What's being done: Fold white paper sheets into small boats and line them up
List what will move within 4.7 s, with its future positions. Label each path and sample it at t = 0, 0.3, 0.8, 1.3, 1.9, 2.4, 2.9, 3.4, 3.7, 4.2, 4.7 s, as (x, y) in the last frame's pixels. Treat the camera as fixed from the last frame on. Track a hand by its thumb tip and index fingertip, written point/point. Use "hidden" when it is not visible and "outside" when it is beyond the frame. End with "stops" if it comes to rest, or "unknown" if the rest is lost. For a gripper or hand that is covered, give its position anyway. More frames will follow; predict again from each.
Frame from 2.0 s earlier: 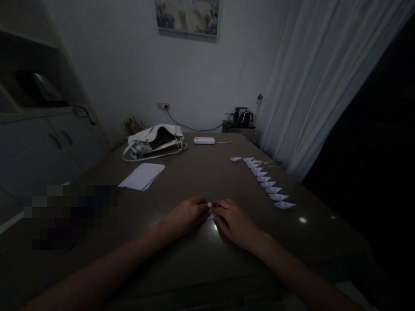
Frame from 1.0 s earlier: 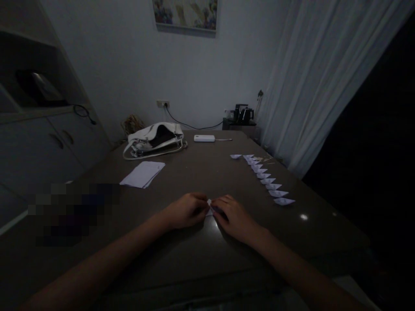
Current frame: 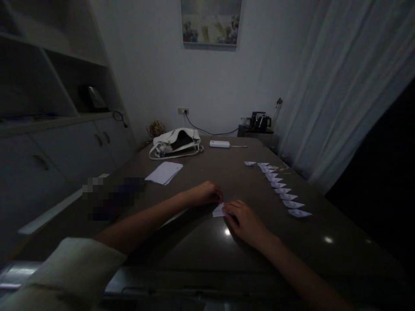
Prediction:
left hand: (220, 202)/(222, 204) (220, 201)/(223, 203) (222, 205)/(221, 205) (218, 208)/(217, 209) (213, 215)/(212, 215) (218, 220)/(216, 216) (215, 215)/(215, 216) (216, 210)/(217, 209) (220, 213)/(220, 207) (220, 207)/(218, 206) (223, 203)/(222, 198)
right hand: (228, 214)/(222, 213) (227, 214)/(222, 213) (227, 214)/(222, 214) (228, 213)/(222, 211) (227, 214)/(222, 211) (222, 221)/(220, 217) (224, 215)/(221, 217) (223, 212)/(221, 212) (224, 211)/(221, 209) (224, 209)/(224, 205) (227, 202)/(231, 211)

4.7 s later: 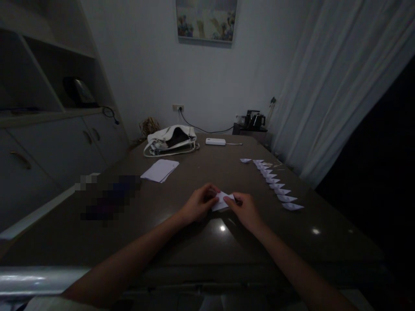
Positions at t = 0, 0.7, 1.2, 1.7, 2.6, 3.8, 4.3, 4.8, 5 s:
left hand: (221, 199)/(219, 193) (224, 197)/(220, 202) (221, 200)/(225, 191) (222, 202)/(228, 190) (223, 197)/(224, 198) (221, 194)/(220, 207) (222, 196)/(226, 200) (224, 203)/(225, 196) (224, 203)/(225, 196)
right hand: (224, 197)/(228, 207) (228, 192)/(229, 205) (230, 191)/(230, 204) (225, 193)/(222, 198) (226, 195)/(224, 196) (232, 191)/(230, 200) (227, 193)/(224, 198) (223, 198)/(230, 193) (223, 198)/(228, 197)

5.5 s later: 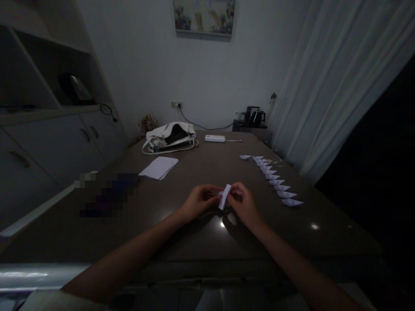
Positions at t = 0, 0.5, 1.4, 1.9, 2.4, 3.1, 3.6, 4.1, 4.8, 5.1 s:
folded white paper: (224, 197) (226, 198) (222, 195) (219, 190) (221, 194) (222, 198) (223, 196) (221, 199) stops
left hand: (223, 200)/(226, 192) (222, 201)/(225, 193) (223, 200)/(223, 197) (221, 195)/(218, 196) (220, 196)/(222, 189) (221, 198)/(221, 199) (222, 200)/(223, 201) (221, 194)/(221, 193) stops
right hand: (224, 194)/(229, 192) (226, 195)/(233, 194) (225, 191)/(220, 198) (223, 194)/(224, 192) (223, 194)/(224, 196) (225, 196)/(229, 200) (224, 196)/(223, 190) (225, 196)/(222, 194) (225, 197)/(221, 196) (225, 199)/(221, 197)

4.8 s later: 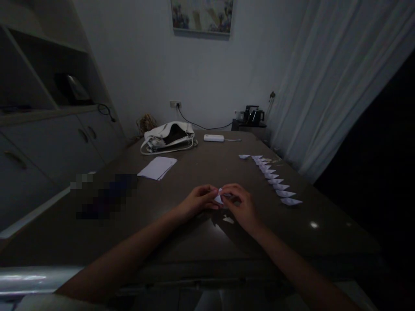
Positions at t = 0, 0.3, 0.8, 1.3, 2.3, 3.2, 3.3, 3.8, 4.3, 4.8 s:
folded white paper: (220, 199) (219, 198) (217, 199) (217, 202) (219, 201) (216, 205) (217, 205) (218, 205) (216, 209) (219, 210)
left hand: (220, 192)/(219, 195) (218, 192)/(219, 193) (217, 196)/(217, 192) (218, 197)/(215, 194) (221, 194)/(221, 196) (219, 195)/(219, 198) (219, 195)/(219, 198) (217, 196)/(215, 201) (210, 207)/(211, 208) (220, 211)/(219, 221)
right hand: (224, 197)/(220, 196) (224, 199)/(220, 197) (221, 202)/(223, 192) (221, 204)/(220, 198) (222, 195)/(223, 194) (218, 199)/(217, 203) (219, 198)/(218, 203) (218, 199)/(219, 205) (215, 203)/(218, 211) (217, 201)/(219, 210)

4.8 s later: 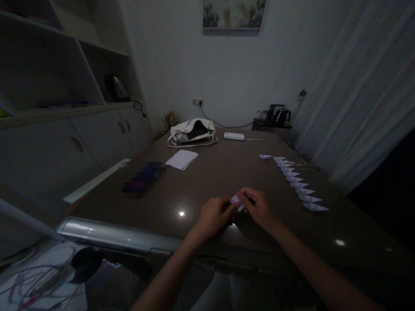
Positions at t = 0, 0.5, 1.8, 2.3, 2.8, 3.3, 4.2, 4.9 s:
folded white paper: (237, 202) (238, 205) (234, 203) (230, 200) (230, 195) (230, 198) (231, 203) (232, 201)
left hand: (239, 203)/(237, 212) (241, 210)/(238, 221) (234, 202)/(229, 220) (228, 197)/(225, 194) (231, 202)/(231, 197) (233, 204)/(231, 200) (230, 199)/(230, 194) (229, 196)/(229, 194)
right hand: (237, 194)/(237, 202) (236, 196)/(240, 203) (237, 194)/(238, 204) (234, 202)/(232, 195) (238, 200)/(232, 190) (236, 200)/(234, 196) (235, 200)/(236, 202) (235, 198)/(235, 198)

